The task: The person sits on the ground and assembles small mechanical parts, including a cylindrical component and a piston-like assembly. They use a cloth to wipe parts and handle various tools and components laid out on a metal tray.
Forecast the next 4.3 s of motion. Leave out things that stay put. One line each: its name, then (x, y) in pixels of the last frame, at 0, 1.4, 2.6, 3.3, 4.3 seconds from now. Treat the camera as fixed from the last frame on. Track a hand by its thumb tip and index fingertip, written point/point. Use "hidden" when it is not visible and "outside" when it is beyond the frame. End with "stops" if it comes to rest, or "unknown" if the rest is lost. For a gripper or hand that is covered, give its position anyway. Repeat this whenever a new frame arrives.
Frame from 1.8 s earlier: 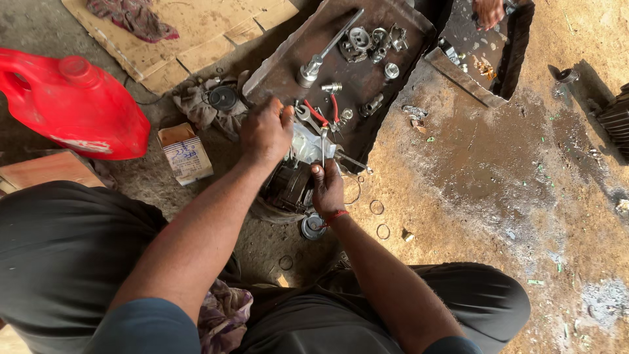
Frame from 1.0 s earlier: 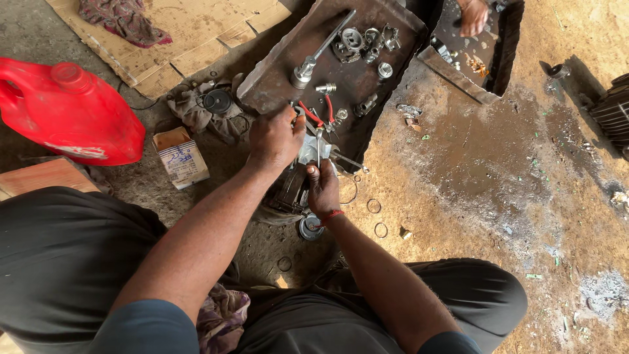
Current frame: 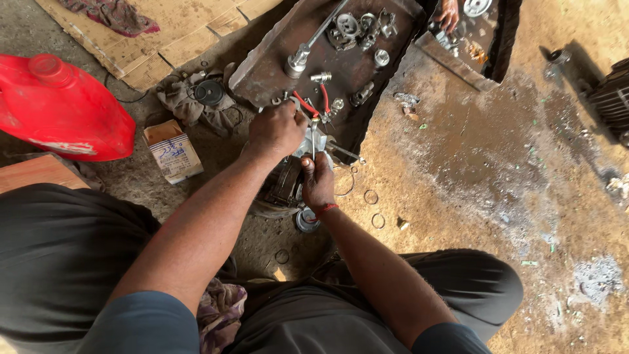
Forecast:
black engine cylinder head: (283, 184) (299, 178) (303, 180) (295, 181) (288, 183)
small open-end spanner: hidden (291, 122) (287, 133) (282, 145) (259, 156)
long steel socket wrench: (313, 141) hidden hidden (325, 135) (329, 149)
left hand: (301, 117)/(292, 118) (290, 143)/(294, 130) (298, 148)/(292, 146) (296, 148)/(284, 149) (273, 151)/(274, 162)
right hand: (305, 158)/(306, 164) (335, 139)/(335, 138) (316, 147)/(325, 126) (327, 147)/(339, 135) (313, 164)/(308, 169)

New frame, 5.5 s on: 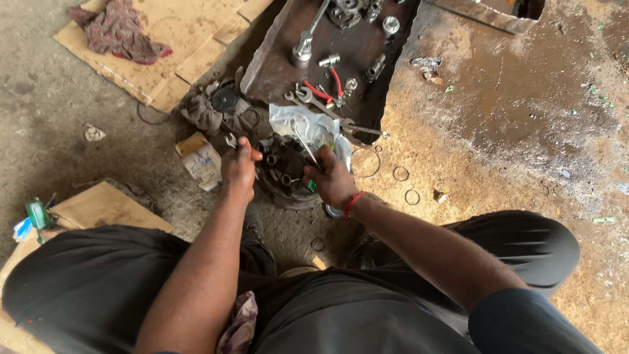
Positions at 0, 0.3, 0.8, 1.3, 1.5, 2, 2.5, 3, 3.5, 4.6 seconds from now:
black engine cylinder head: (286, 165) (288, 163) (297, 167) (296, 159) (298, 160) (300, 159) (294, 158) (296, 162) (300, 166) (288, 164)
small open-end spanner: (234, 145) (240, 134) (271, 145) (268, 153) (270, 153) (274, 151) (272, 155) (273, 157) (283, 160) (255, 151)
long steel socket wrench: (306, 146) (306, 147) (308, 146) (311, 139) (352, 125) (309, 158) (318, 165) (324, 170) (313, 159) (320, 166)
left hand: (243, 137)/(258, 157) (247, 126)/(263, 139) (291, 140)/(297, 139) (283, 148)/(290, 145) (286, 147)/(291, 145) (288, 143)/(290, 144) (286, 146)/(287, 149) (286, 149)/(287, 151) (292, 153)/(292, 156) (271, 147)/(277, 149)
right hand: (310, 170)/(314, 166) (306, 174)/(310, 160) (308, 172)/(311, 158) (318, 156)/(321, 158) (351, 154)/(349, 152) (327, 150)/(330, 144) (330, 167)/(331, 166) (348, 159)/(341, 160) (329, 150)/(333, 150) (331, 168)/(346, 159)

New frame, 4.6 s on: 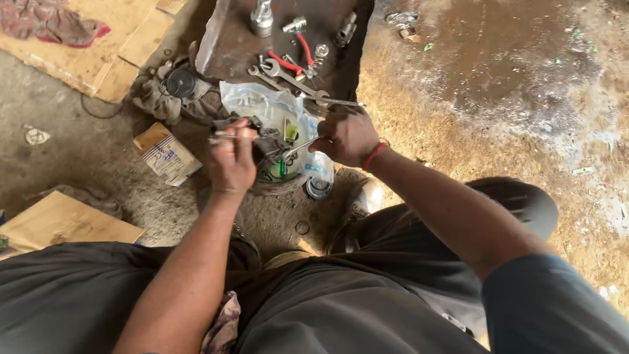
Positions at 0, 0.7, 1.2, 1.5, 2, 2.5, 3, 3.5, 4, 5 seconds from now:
black engine cylinder head: (264, 148) (272, 153) (265, 155) (278, 160) (283, 163) (287, 160) (286, 162) (285, 162) (283, 162) (282, 154)
small open-end spanner: (226, 136) (226, 149) (177, 143) (257, 115) (280, 102) (279, 105) (278, 107) (278, 112) stops
long steel socket wrench: (300, 148) (307, 125) (303, 131) (307, 130) (307, 127) (307, 128) (309, 137) (311, 145) (304, 145) (303, 142)
left hand: (244, 130)/(252, 131) (239, 145)/(249, 143) (188, 127)/(200, 128) (281, 117)/(275, 118) (293, 112)/(277, 117) (292, 113)/(279, 120) (291, 114)/(279, 124) (291, 116)/(277, 129) (290, 115)/(276, 128) (285, 117)/(278, 127)
right hand: (312, 150)/(327, 138) (299, 148)/(302, 149) (296, 150)/(301, 156) (297, 149)/(303, 156) (296, 150)/(305, 155) (300, 146)/(312, 157) (326, 140)/(329, 136) (324, 141)/(327, 142) (321, 138)/(321, 133) (301, 148)/(325, 138)

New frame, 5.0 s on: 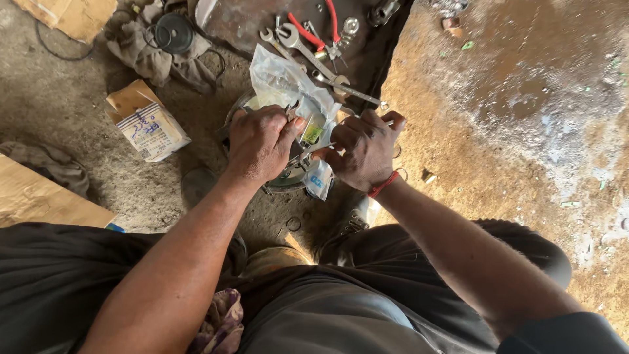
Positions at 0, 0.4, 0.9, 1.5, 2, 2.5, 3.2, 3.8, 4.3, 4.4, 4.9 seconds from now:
black engine cylinder head: (292, 162) (291, 172) (290, 170) (283, 170) (288, 172) (284, 171) (291, 161) (235, 167) hidden hidden hidden
small open-end spanner: (291, 112) (284, 115) (278, 110) (282, 105) (288, 118) (290, 107) (184, 132) outside outside outside outside
long steel socket wrench: (316, 148) (314, 153) (321, 163) (315, 158) (314, 164) (318, 156) (324, 144) (242, 117) (185, 47) (164, 23) outside
left hand: (302, 120)/(291, 129) (301, 120)/(294, 131) (292, 119)/(288, 130) (295, 116)/(287, 130) (300, 125)/(295, 132) (298, 115)/(286, 122) (232, 139)/(201, 158) unknown
right hand: (313, 155)/(342, 148) (323, 150)/(334, 146) (330, 167)/(338, 161) (336, 163)/(336, 155) (317, 164)/(337, 161) (334, 173)/(338, 163) (321, 156)/(325, 171) (246, 132)/(271, 147) (144, 90)/(159, 92) (162, 76)/(174, 77) outside

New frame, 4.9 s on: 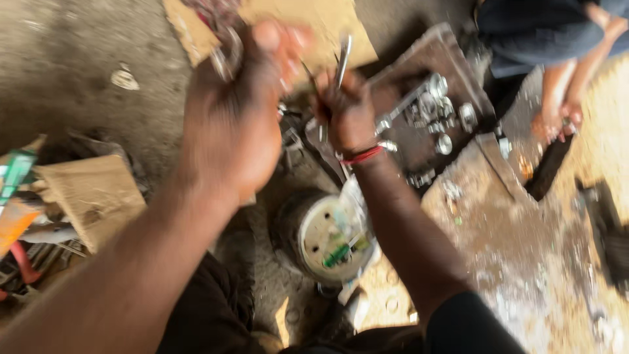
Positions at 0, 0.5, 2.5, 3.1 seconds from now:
clear plastic bag: (354, 205) (354, 205) (353, 186) hidden
left hand: (258, 39)/(300, 55) (317, 47)/(314, 11) (300, 140)/(284, 182) (288, 120)/(279, 153)
right hand: (318, 90)/(318, 99) (346, 129)/(337, 123) (349, 214)/(352, 211) (290, 168)/(292, 165)

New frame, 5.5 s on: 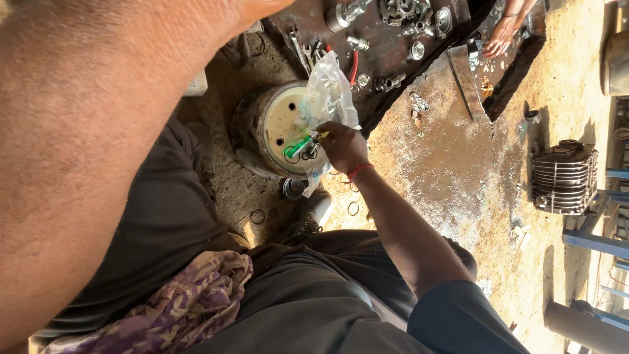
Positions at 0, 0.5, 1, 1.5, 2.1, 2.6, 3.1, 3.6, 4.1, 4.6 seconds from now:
clear plastic bag: (329, 93) (329, 93) (329, 93) (329, 93) (329, 93) (329, 93) (329, 93) (352, 116) (320, 104) (318, 103)
right hand: (319, 141)/(319, 135) (326, 151)/(327, 148) (267, 51)/(273, 49) (260, 47)/(266, 41) (253, 48)/(257, 37) (288, 51)/(289, 36) (394, 154)/(395, 137) (420, 210)/(427, 178) (446, 221)/(458, 187) (443, 213)/(453, 181)

